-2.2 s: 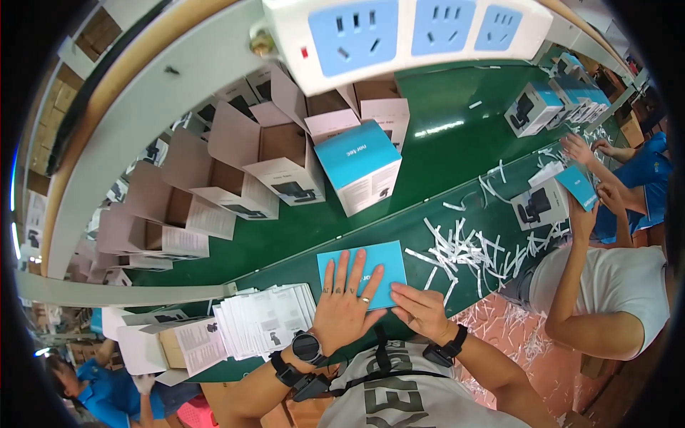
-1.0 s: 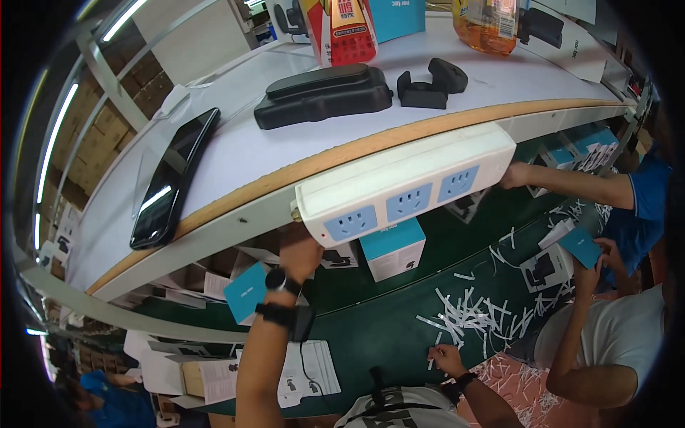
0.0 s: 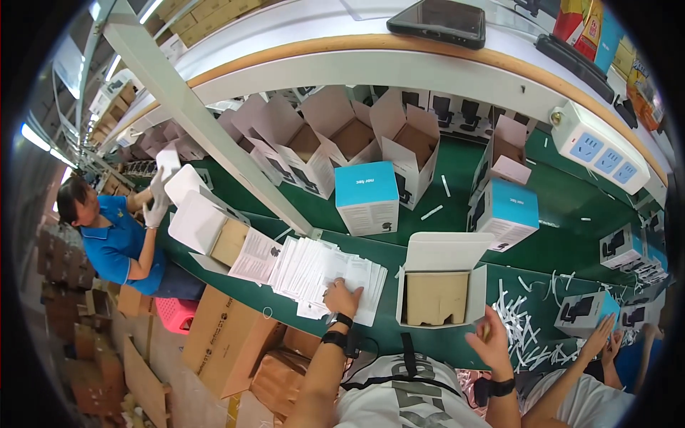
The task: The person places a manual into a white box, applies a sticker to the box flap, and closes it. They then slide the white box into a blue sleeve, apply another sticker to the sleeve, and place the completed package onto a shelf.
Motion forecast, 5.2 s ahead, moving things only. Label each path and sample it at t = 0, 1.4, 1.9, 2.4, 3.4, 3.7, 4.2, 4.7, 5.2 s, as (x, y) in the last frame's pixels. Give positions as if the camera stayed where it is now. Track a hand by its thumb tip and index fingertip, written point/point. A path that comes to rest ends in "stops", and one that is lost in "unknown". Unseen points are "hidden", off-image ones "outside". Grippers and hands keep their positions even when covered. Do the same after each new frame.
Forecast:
white product box with blue lid: (439, 291) (439, 291) (439, 291) (428, 279) (429, 276) (422, 275) (420, 267) (413, 270) (409, 275)
small yellow utility knife: hidden hidden hidden (468, 298) (453, 293) (489, 345) (412, 272) (385, 275) (504, 284)
left hand: (355, 286)/(343, 286) (401, 269)/(388, 238) (394, 311)/(384, 286) (427, 319)/(441, 291) (415, 325)/(436, 296) (411, 325)/(430, 298) (408, 328)/(420, 308) (400, 334)/(413, 315) (397, 325)/(417, 301)
right hand: (476, 327)/(478, 312) (459, 334)/(454, 334) (465, 332)/(464, 328) (461, 297)/(463, 289) (447, 288)/(453, 283) (465, 347)/(467, 344) (407, 274)/(410, 269) (381, 281)/(384, 271) (485, 274)/(486, 261)

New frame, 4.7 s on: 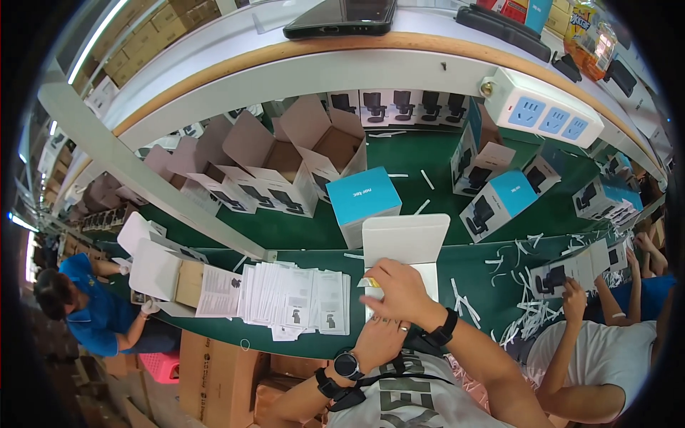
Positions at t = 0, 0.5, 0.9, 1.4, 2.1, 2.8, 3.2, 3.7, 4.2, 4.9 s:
white product box with blue lid: (364, 203) (364, 203) (364, 203) (364, 203) (364, 203) (364, 203) (364, 203) (364, 203) (478, 185) (511, 183)
white product box with blue lid: (402, 273) (402, 276) (393, 290) (395, 292) (397, 286) (395, 282) (403, 286) (405, 278) (417, 203) (462, 190)
small yellow utility knife: (372, 282) (491, 264) (450, 279) (386, 297) (442, 323) (425, 332) (435, 329) (429, 325) (443, 315) (442, 312)
left hand: (400, 336)/(408, 314) (395, 328)/(410, 300) (394, 315)/(390, 296) (390, 321)/(386, 298) (376, 319)/(367, 291) (409, 319)/(416, 285) (407, 318)/(405, 271) (395, 308)/(398, 257) (416, 227)/(415, 185) (459, 176)/(452, 155)
right hand: (370, 290)/(371, 279) (470, 258)/(468, 246) (430, 300)/(424, 287) (374, 307)/(373, 299) (421, 322)/(432, 297) (422, 322)/(421, 307) (421, 321)/(423, 312) (421, 314)/(422, 308) (440, 313)/(444, 310) (442, 310)/(445, 307)

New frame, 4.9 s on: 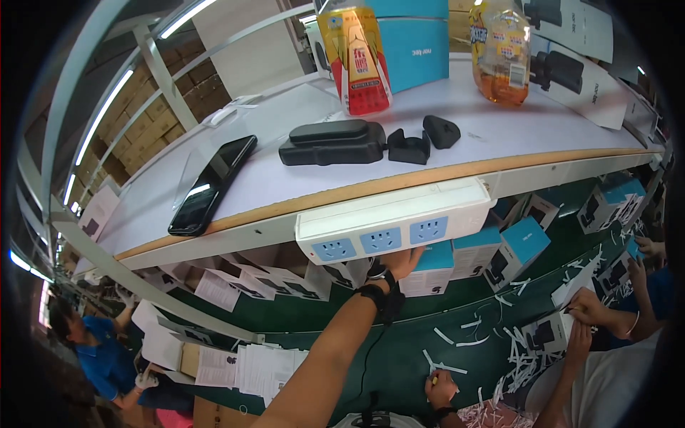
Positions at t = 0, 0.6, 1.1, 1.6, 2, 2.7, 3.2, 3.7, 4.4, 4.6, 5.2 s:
white product box with blue lid: (349, 272) (361, 340) (379, 355) (348, 364) (348, 364) (348, 364) (328, 371) (315, 372) (306, 373) (304, 371) (293, 370)
white folded paper manual: (308, 375) (308, 375) (297, 378) (257, 380) (286, 404) hidden hidden hidden hidden hidden hidden
small yellow utility knife: (433, 379) hidden hidden hidden (359, 418) (407, 415) (375, 384) (377, 372) (364, 391) (361, 396) (294, 370)
left hand: (426, 253)/(417, 232) (350, 368)/(352, 359) (303, 377)/(295, 378) (256, 385)/(259, 379) (282, 413)/(252, 374) (323, 370)/(317, 342) (354, 405)/(341, 371) unknown
right hand: (433, 377)/(437, 374) (432, 382)/(432, 377) (422, 368)/(419, 362) (401, 409)/(402, 402) (333, 422)/(334, 408) (392, 415)/(396, 405) (358, 389)/(376, 369) (367, 371)/(374, 369) (410, 425)/(415, 419) (350, 398)/(355, 394) (290, 370)/(288, 365)

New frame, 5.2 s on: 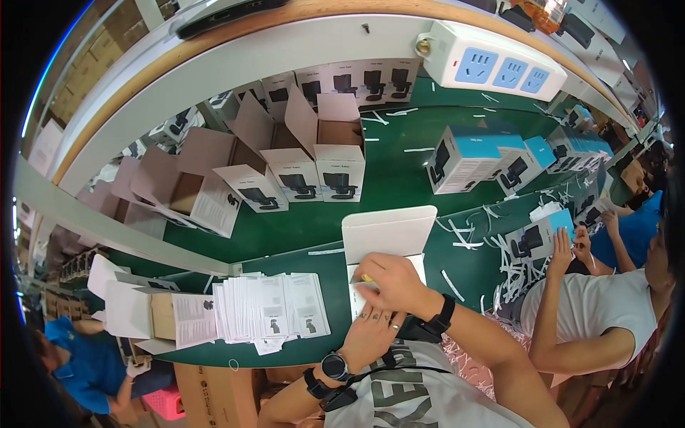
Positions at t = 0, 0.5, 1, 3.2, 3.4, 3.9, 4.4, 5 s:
white product box with blue lid: (386, 273) (383, 274) (372, 295) (369, 288) (371, 288) (352, 284) (368, 169) (432, 137)
small yellow utility knife: (368, 279) (455, 288) hidden (408, 332) (405, 328) (412, 334) (405, 324) (435, 182)
left hand: (392, 326)/(403, 307) (379, 321)/(399, 298) (363, 324)/(365, 306) (381, 324)/(385, 284) (380, 321)/(370, 265) (359, 318)/(344, 259) (375, 179)/(365, 141) unknown
right hand: (359, 282)/(360, 274) (443, 282)/(441, 266) (406, 314)/(390, 301) (391, 323)/(394, 309) (387, 324)/(391, 311) (395, 334)/(394, 322) (398, 324)/(396, 319) (428, 182)/(429, 174)

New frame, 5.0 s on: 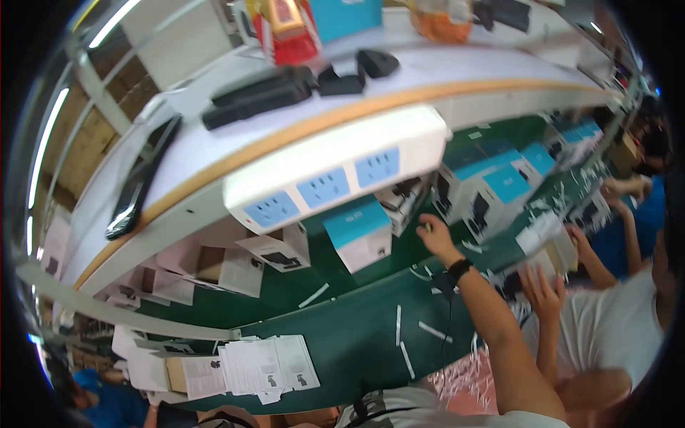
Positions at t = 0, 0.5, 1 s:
right hand: (420, 229)/(421, 220) (348, 122)/(345, 113) (411, 157)/(413, 149)

